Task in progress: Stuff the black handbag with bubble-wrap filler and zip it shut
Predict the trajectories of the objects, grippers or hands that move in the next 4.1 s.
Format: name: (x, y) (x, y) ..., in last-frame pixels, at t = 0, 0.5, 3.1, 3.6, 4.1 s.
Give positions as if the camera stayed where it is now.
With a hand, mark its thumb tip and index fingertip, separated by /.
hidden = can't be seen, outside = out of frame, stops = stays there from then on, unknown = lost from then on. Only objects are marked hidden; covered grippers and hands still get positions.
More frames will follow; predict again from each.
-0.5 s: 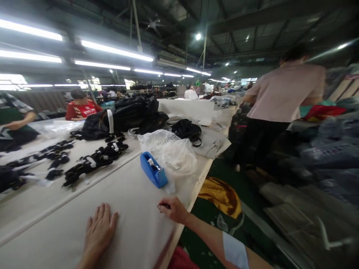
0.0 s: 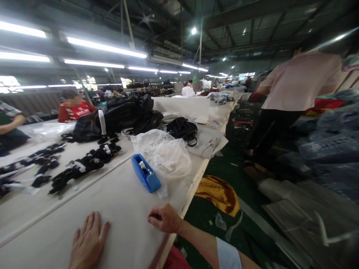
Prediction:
bunch of coiled black straps: (87, 164) (87, 164) (61, 161) (49, 163) (36, 166)
left hand: (104, 226)/(98, 214) (109, 227)/(101, 217) (49, 218)/(43, 203) (50, 217)/(42, 203) (43, 218)/(44, 208)
right hand: (150, 222)/(149, 222) (151, 223)/(152, 226) (92, 171)/(95, 158) unknown

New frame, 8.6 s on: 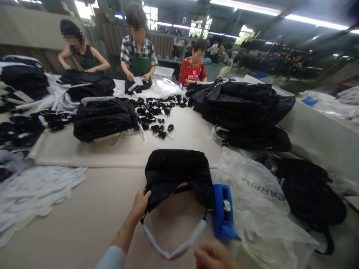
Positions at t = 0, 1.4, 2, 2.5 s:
black handbag with white-wrapped handle: (178, 173) (172, 171) (173, 179) (174, 183)
right hand: (189, 237)/(194, 258) (184, 176)/(182, 177) (187, 210)/(177, 204) (184, 208)/(179, 204)

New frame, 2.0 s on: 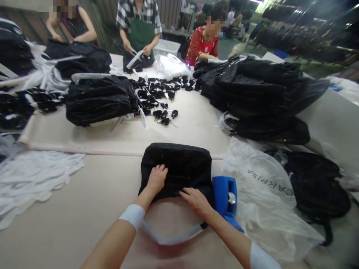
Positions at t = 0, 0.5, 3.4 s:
black handbag with white-wrapped handle: (176, 170) (178, 175) (166, 150)
left hand: (164, 178)/(169, 174) (165, 169)/(165, 172) (120, 171)/(113, 166)
right hand: (190, 202)/(179, 196) (187, 200)/(182, 196) (214, 96)/(206, 104)

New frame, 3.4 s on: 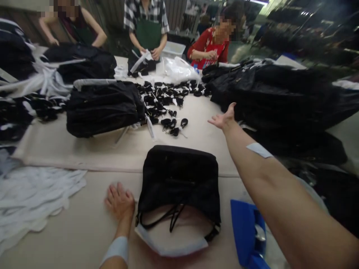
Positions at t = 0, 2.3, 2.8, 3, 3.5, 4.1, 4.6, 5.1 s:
black handbag with white-wrapped handle: (179, 182) (179, 182) (179, 182) (179, 182) (180, 181) (182, 181) (180, 205) (178, 247)
right hand: (235, 105)/(223, 112) (181, 167)/(176, 157) (182, 169)/(176, 156) (183, 168)/(176, 156) (184, 157)/(181, 153) (189, 207)/(188, 191) (191, 202)/(188, 198) (183, 234)/(181, 224)

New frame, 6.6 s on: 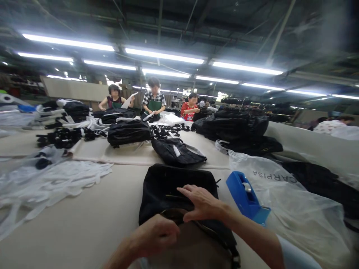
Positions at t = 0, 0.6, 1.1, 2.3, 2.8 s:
black handbag with white-wrapped handle: (181, 196) (195, 147) (202, 122) (191, 143) (191, 143)
black handbag with white-wrapped zipper pull: (177, 152) (176, 152) (165, 166) (148, 200) (149, 202)
left hand: (173, 234)/(178, 234) (168, 150)/(164, 155) (145, 172)/(145, 165) (181, 262)/(186, 250) (192, 248)/(192, 242)

